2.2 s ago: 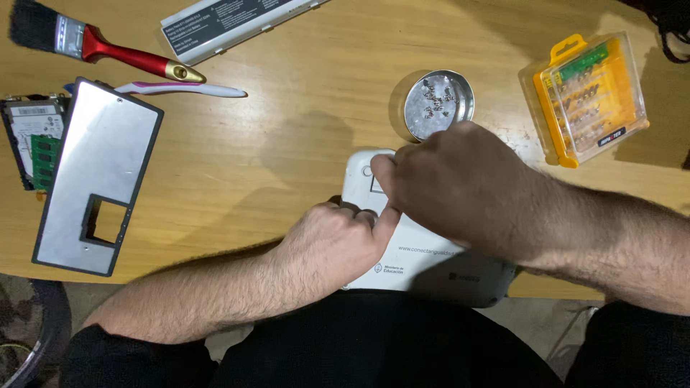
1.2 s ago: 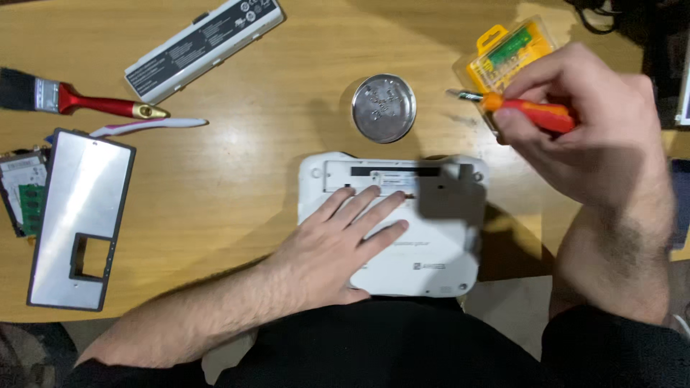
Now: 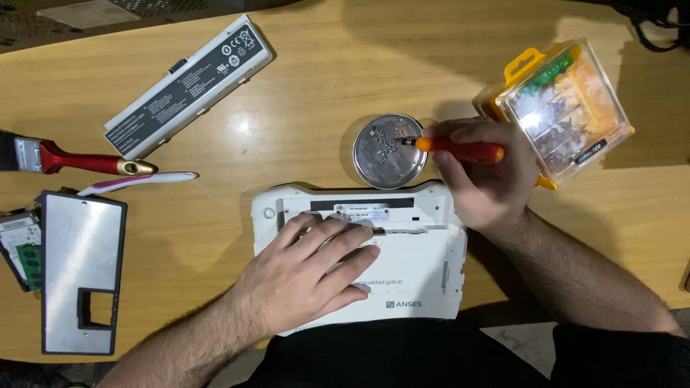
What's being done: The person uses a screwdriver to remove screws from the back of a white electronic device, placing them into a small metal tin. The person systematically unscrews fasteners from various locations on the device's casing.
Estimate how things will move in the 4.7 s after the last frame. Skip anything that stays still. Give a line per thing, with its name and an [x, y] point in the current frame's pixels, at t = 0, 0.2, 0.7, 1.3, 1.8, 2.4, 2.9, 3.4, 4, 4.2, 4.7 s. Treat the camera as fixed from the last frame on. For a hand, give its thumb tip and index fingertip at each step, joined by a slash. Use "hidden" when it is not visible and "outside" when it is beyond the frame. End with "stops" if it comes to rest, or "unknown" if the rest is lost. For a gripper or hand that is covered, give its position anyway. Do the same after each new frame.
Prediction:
red and orange screwdriver: [453, 149] [450, 147] [439, 146] [460, 144] [467, 139] [557, 293] [534, 356] [525, 352] [550, 354] [542, 366] [511, 373]
tiny metal screw: hidden hidden hidden hidden [398, 158] [482, 295] [476, 354] [468, 344] stops
left hand: [371, 289]/[369, 252] [370, 286]/[370, 250] [372, 284]/[371, 251] [372, 288]/[370, 252] [371, 297]/[371, 253] [391, 315]/[387, 275] [458, 356]/[452, 359] [462, 345]/[465, 349] [466, 349]/[461, 353] [462, 343]/[455, 350] [459, 344]/[455, 351]
right hand: [437, 150]/[459, 139] [438, 149]/[451, 139] [426, 146]/[437, 140] [451, 144]/[469, 134] [471, 132]/[478, 127] [560, 290]/[574, 288] [534, 364]/[549, 342] [522, 355]/[538, 346] [548, 354]/[574, 343] [522, 350]/[590, 373] [495, 362]/[544, 386]

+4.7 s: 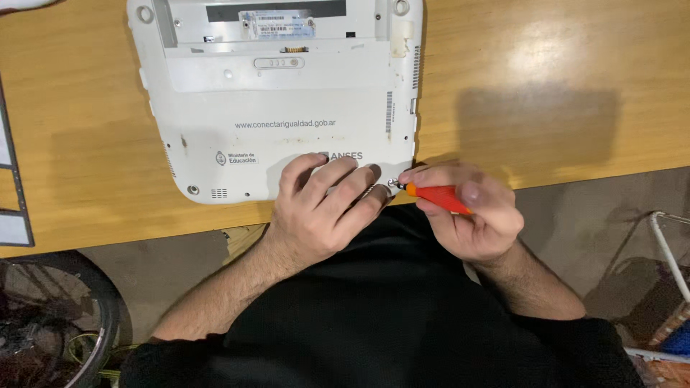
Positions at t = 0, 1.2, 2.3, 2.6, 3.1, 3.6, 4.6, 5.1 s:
red and orange screwdriver: [433, 195] [422, 194] [421, 196] [417, 195] [419, 197] [421, 198] [438, 191] [427, 192]
right hand: [423, 197]/[463, 190] [415, 196]/[434, 192] [413, 194]/[428, 195] [409, 194]/[434, 200] [418, 195]/[443, 202] [423, 197]/[442, 202] [435, 190]/[467, 192] [428, 195]/[458, 198]

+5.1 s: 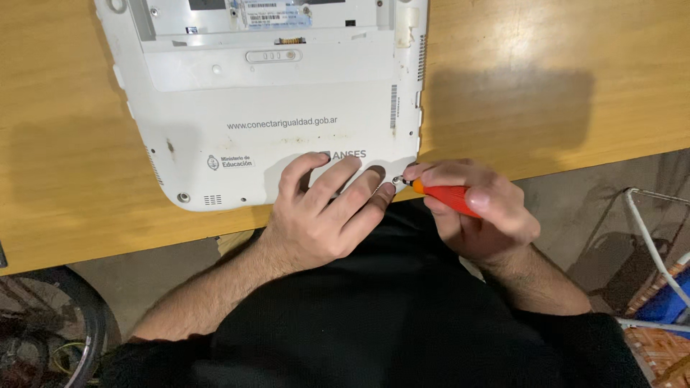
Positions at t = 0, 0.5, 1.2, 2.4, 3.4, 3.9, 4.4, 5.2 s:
red and orange screwdriver: [442, 194] [457, 198] [437, 195] [414, 193] [434, 202] [412, 188] [416, 188] [424, 180]
white netbook: [276, 95] [276, 95] [276, 95] [276, 95] [276, 95] [276, 95] [269, 90] [270, 81]
tiny metal screw: [397, 180] [396, 180] [396, 180] hidden hidden [388, 179] [396, 172] [407, 159]
left hand: [389, 180]/[376, 199] [391, 175]/[396, 182] [383, 179]/[383, 195] [422, 223]/[402, 178] [411, 189]/[409, 180] [295, 193]/[272, 102] [328, 141]/[310, 58] [336, 138]/[320, 42]
right hand: [440, 196]/[479, 202] [451, 195]/[506, 202] [433, 197]/[465, 201] [418, 215]/[432, 197] [462, 183]/[492, 230] [406, 218]/[487, 215] [408, 225]/[456, 195] [415, 208]/[483, 213]

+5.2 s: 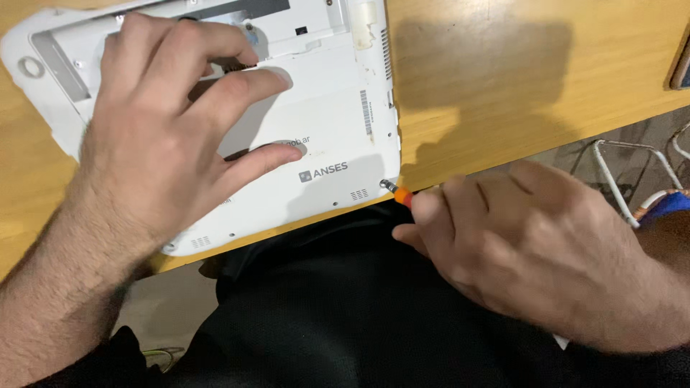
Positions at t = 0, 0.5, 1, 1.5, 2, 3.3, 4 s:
red and orange screwdriver: [404, 197] [404, 173] [406, 185] [348, 154] [236, 97] [395, 201] outside
white netbook: [229, 116] [234, 115] [227, 128] [124, 119] [7, 101] [223, 147] [251, 153]
tiny metal screw: [384, 183] [390, 171] [385, 177] [345, 141] [285, 101] hidden [378, 196]
left hand: [308, 166]/[273, 76] [317, 151]/[276, 80] [311, 160]/[266, 91] [229, 140]/[134, 64] [131, 115]/outside [151, 94]/[81, 48] [95, 54]/[100, 59]
right hand: [399, 228]/[467, 223] [406, 236]/[431, 171] [432, 214]/[456, 201] [368, 180]/[403, 167] [285, 84]/[283, 100] [382, 225]/[373, 198] outside

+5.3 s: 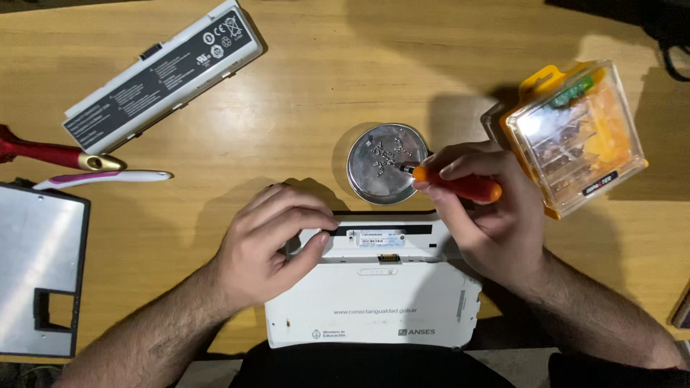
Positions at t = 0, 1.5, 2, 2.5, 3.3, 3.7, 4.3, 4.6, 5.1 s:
red and orange screwdriver: [451, 182] [463, 177] [466, 174] [466, 174] [462, 181] [458, 184] [467, 249] outside outside
tiny metal screw: hidden [392, 192] [393, 194] [392, 195] [387, 197] [385, 199] [333, 281] [307, 322] [266, 387]
left hand: [329, 231]/[330, 228] [334, 226]/[335, 227] [385, 197]/[391, 181] [386, 198]/[386, 188] [386, 198]/[381, 190] [385, 202]/[380, 193] [246, 309]/[247, 305] [257, 375]/[245, 374] [281, 373]/[266, 372]
right hand: [424, 188]/[451, 173] [452, 179]/[467, 164] [457, 176]/[472, 161] [451, 175]/[463, 162] [456, 179]/[473, 168] [448, 184]/[466, 173] [471, 268]/[468, 231] outside outside

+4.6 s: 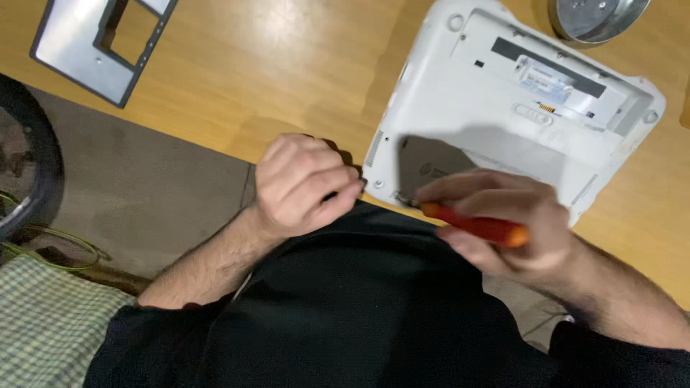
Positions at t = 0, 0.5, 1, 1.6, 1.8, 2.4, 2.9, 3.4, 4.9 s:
red and orange screwdriver: [466, 222] [425, 204] [424, 202] [419, 199] [416, 202] [418, 207] [419, 211] hidden hidden
tiny metal screw: [456, 126] [384, 185] [387, 186] [388, 185] [389, 185] hidden hidden hidden [387, 187]
left hand: [364, 181]/[352, 174] [380, 194]/[366, 187] [383, 194]/[370, 185] [382, 196]/[371, 184] [381, 194]/[371, 184] [398, 174]/[389, 181] [403, 190]/[392, 153] [399, 185]/[393, 151] [404, 204]/[391, 151]
right hand: [443, 243]/[443, 225] [406, 209]/[424, 194] [401, 204]/[421, 190] [399, 200]/[413, 188] [392, 203]/[409, 195] [419, 193]/[393, 179] [430, 210]/[414, 200] [446, 204]/[411, 193] [386, 208]/[452, 204]

